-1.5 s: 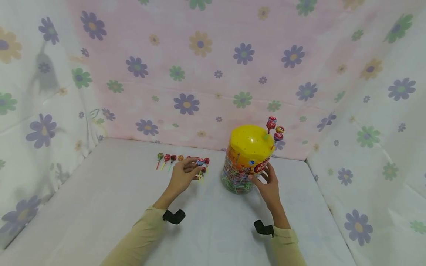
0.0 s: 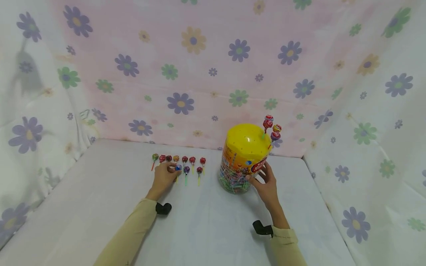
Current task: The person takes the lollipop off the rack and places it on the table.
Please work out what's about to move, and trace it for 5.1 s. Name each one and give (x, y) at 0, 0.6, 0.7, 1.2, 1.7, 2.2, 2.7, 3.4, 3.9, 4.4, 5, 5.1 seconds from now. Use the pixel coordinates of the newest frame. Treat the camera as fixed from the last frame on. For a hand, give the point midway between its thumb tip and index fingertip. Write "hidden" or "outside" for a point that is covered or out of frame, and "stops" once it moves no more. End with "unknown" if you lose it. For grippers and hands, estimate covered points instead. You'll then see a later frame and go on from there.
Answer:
red lollipop with green stick: (268, 124) (268, 124) (268, 124) (268, 124) (268, 124) (268, 124) (268, 124) (268, 124) (269, 123) (262, 122) (231, 140) (225, 142)
left hand: (174, 168) (174, 167) (175, 167) (199, 157) (235, 143) (256, 132) (264, 128) (265, 126) (265, 123) (258, 124) (227, 142) (220, 144)

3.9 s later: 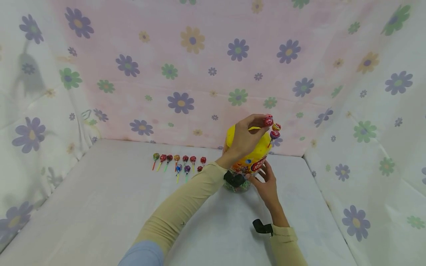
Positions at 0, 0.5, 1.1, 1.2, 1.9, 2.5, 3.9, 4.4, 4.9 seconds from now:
red lollipop with green stick: (268, 122) (261, 121) (231, 139) (224, 142) (173, 168) (170, 167) hidden (169, 168) (169, 168)
left hand: (264, 122) (257, 123) (226, 141) (220, 143) (169, 167) (165, 167) (178, 166) (217, 152) (251, 124)

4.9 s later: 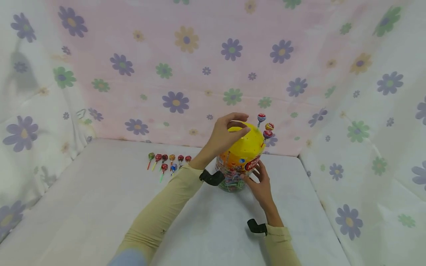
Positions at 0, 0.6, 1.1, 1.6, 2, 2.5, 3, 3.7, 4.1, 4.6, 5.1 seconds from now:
blue and red lollipop with teal stick: (262, 117) (262, 117) (262, 118) (256, 110) (240, 117) (198, 137) (163, 158) (155, 166) stops
left hand: (244, 124) (257, 118) (259, 120) (254, 113) (237, 119) (196, 139) (161, 158) (151, 168) (158, 161) (213, 154) (256, 139)

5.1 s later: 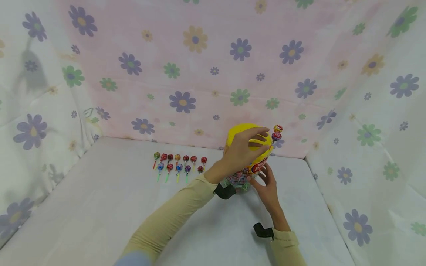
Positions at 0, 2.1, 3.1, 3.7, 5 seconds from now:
purple lollipop with red stick: (276, 137) (153, 163) hidden (155, 165) (155, 165)
left hand: (265, 140) (150, 163) (163, 154) (235, 142) (278, 124)

